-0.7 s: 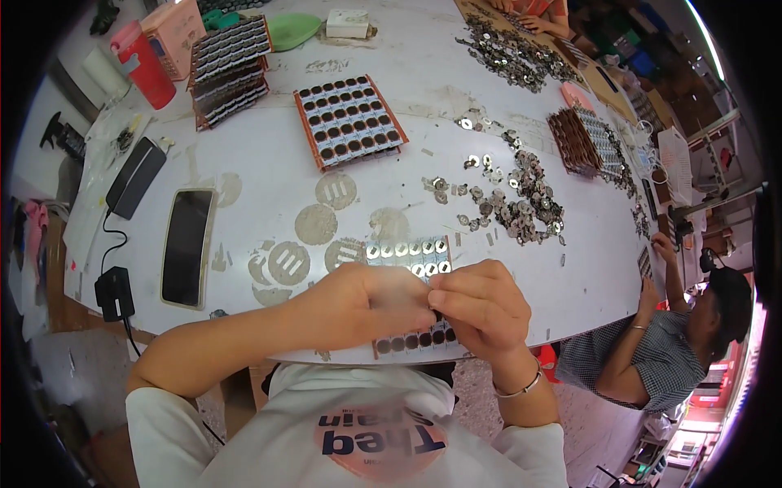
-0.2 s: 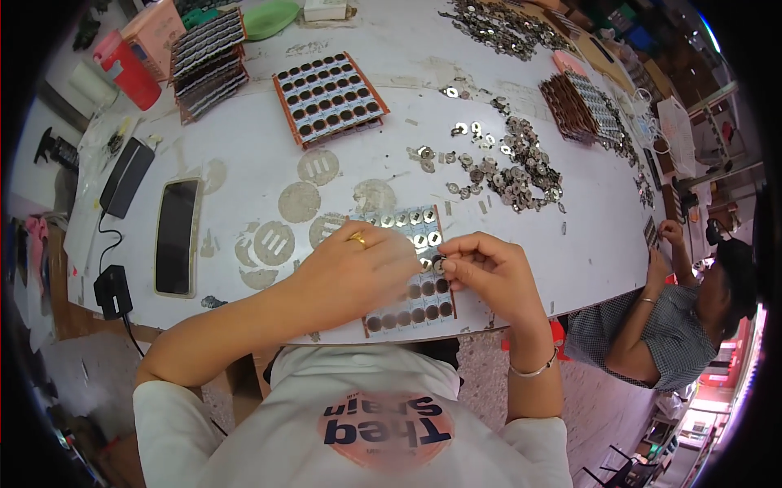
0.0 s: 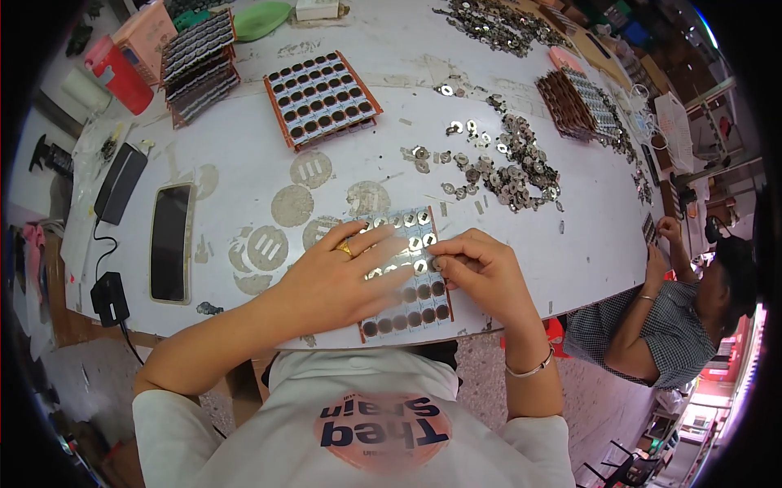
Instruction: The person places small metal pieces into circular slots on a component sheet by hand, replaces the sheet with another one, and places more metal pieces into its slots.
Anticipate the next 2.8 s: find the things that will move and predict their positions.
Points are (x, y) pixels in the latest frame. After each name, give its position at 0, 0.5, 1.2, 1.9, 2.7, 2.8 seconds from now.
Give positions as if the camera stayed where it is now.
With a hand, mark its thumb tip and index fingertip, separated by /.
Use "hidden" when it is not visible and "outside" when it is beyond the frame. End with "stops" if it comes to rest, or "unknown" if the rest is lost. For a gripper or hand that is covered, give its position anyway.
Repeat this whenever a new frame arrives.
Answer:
small round metal piece: hidden hidden hidden (452, 197) (384, 301) (380, 302)
left hand: (388, 303)/(405, 274) (390, 310)/(414, 276) (392, 310)/(415, 276) (397, 279)/(410, 242) (382, 339)/(374, 281) (384, 340)/(374, 281)
right hand: (441, 262)/(433, 254) (438, 268)/(435, 256) (442, 274)/(449, 261) (456, 203)/(458, 198) (404, 305)/(393, 297) (401, 306)/(392, 296)

